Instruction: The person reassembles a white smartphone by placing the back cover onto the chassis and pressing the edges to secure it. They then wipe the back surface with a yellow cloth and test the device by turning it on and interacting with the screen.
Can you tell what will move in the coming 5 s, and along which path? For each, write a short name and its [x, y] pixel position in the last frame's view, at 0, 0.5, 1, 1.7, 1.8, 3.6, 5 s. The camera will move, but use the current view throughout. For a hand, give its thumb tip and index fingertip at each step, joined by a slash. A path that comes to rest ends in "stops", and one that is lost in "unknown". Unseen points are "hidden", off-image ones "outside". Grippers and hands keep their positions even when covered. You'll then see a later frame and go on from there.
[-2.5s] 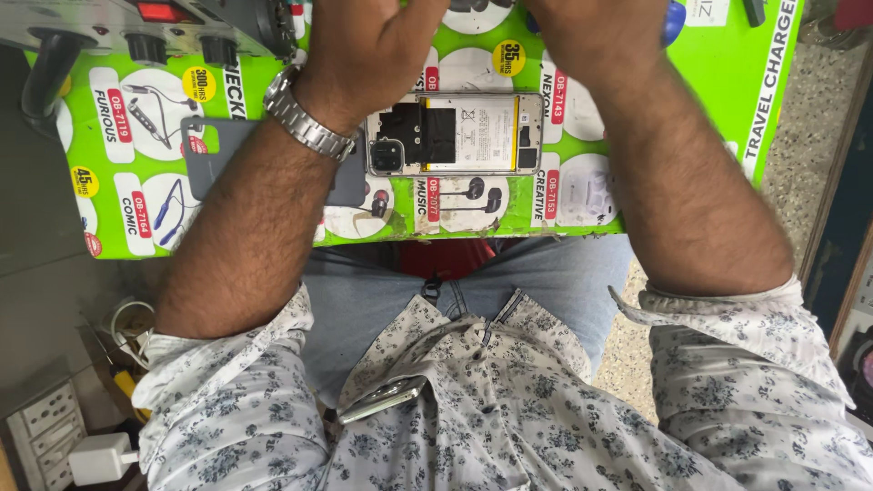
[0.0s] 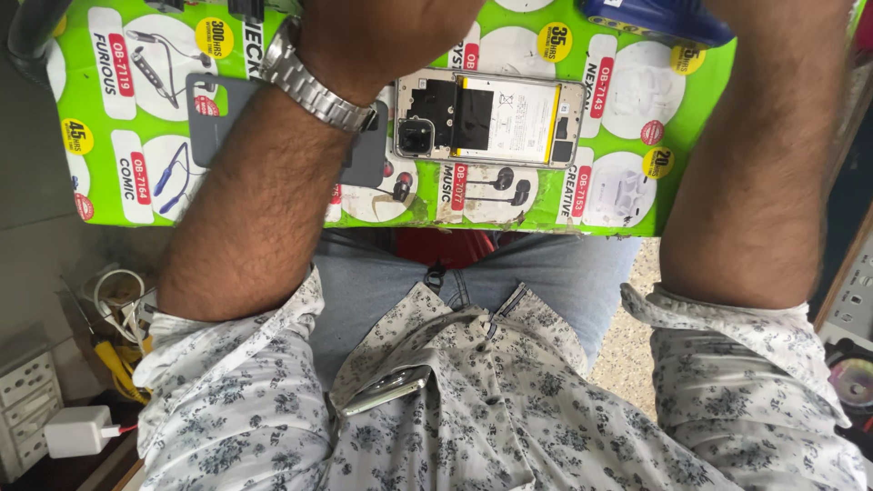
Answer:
opened white smartphone: [486, 120] [477, 119] [503, 60] [489, 24] [486, 20] [504, 25] [510, 25]

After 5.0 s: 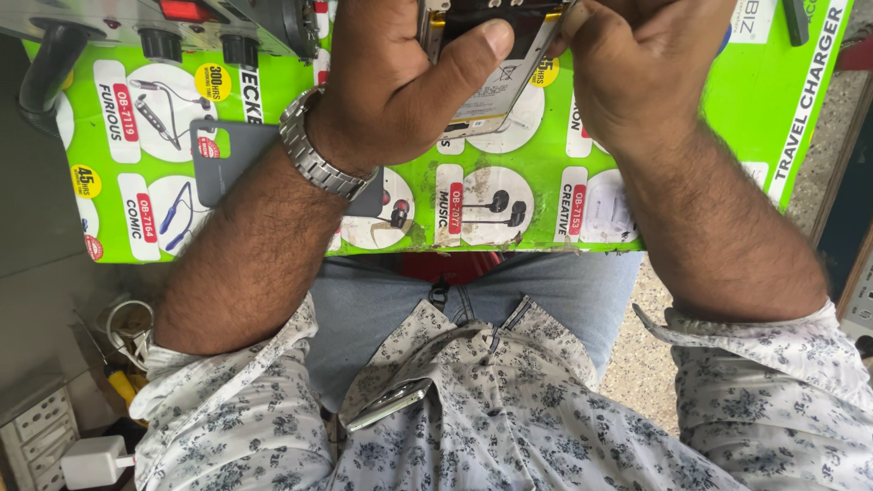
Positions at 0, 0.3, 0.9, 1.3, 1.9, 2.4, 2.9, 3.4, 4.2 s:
opened white smartphone: [494, 48] [483, 62] [476, 71] [475, 54] [507, 27] [512, 31] [535, 45] outside outside
left hand: [489, 37]/[489, 13] [474, 27]/[472, 36] [450, 36]/outside [461, 7]/outside [487, 18]/outside outside [527, 14]/[467, 10] outside outside
right hand: [587, 5]/[577, 6] [573, 36]/[584, 8] [529, 99]/[538, 23] [536, 35]/outside outside outside [498, 49]/[493, 23] outside outside

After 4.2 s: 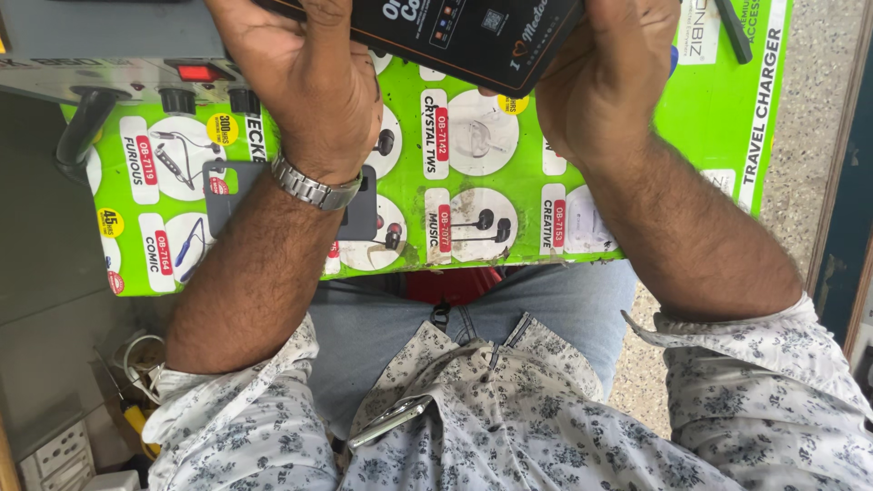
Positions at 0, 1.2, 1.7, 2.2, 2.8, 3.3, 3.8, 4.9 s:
opened white smartphone: [443, 20] [408, 49] [418, 50] [410, 49] [464, 61] [486, 68] [483, 53] [540, 46]
left hand: outside [382, 1]/outside [431, 51]/outside [408, 29]/outside [476, 101]/outside [495, 111]/[451, 5] [496, 96]/outside outside
right hand: outside [490, 66]/[435, 25] [505, 53]/[485, 97] [497, 59]/[459, 71] outside/[551, 60] [598, 22]/outside [525, 80]/outside outside/[494, 45]

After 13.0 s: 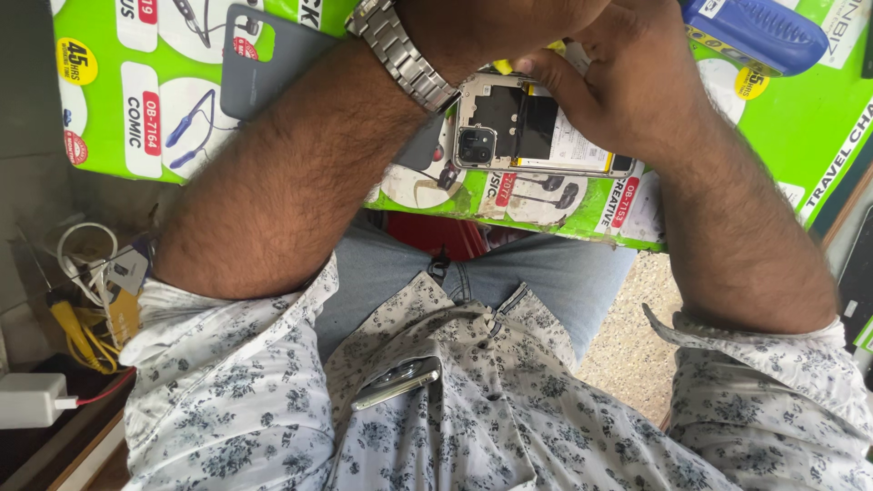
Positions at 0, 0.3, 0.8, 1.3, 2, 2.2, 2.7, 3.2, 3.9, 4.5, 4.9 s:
opened white smartphone: [539, 130] [539, 130] [539, 130] [541, 163] [552, 161] [551, 159] [559, 159] [563, 157] stops
crumpled yellow glue tube: [525, 59] [527, 63] [530, 70] [539, 79] [569, 81] [576, 83] [596, 84] [620, 85] [652, 91] [678, 95] [686, 110]
right hand: [533, 69]/[541, 31] [535, 78]/[530, 53] [527, 82]/[534, 65] [540, 90]/[544, 74] [568, 96]/[582, 75] [575, 96]/[586, 76] [596, 97]/[605, 80] [617, 100]/[630, 80] [642, 105]/[655, 72] [674, 108]/[684, 90] [686, 125]/[703, 111]

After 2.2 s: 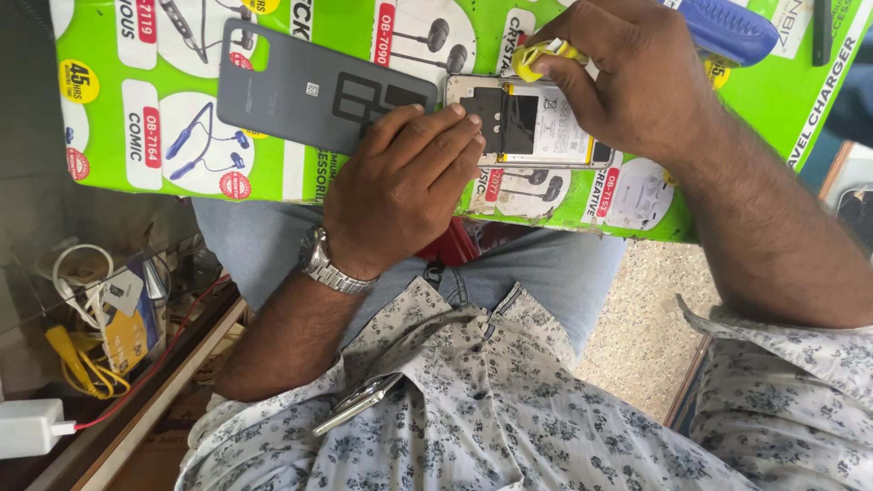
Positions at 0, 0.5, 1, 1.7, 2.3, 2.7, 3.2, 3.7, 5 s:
opened white smartphone: [527, 123] [534, 122] [540, 120] [547, 119] [545, 119] stops
crumpled yellow glue tube: [547, 57] [567, 57] [591, 58] [622, 63] [647, 66] [657, 81] [646, 113] [644, 143] [670, 178]
right hand: [547, 70]/[557, 49] [568, 71]/[575, 52] [588, 73]/[600, 53] [614, 78]/[623, 45] [645, 79]/[653, 61] [658, 96]/[673, 80] [665, 119]/[668, 113] [651, 140]/[662, 141] [660, 190]/[662, 173]

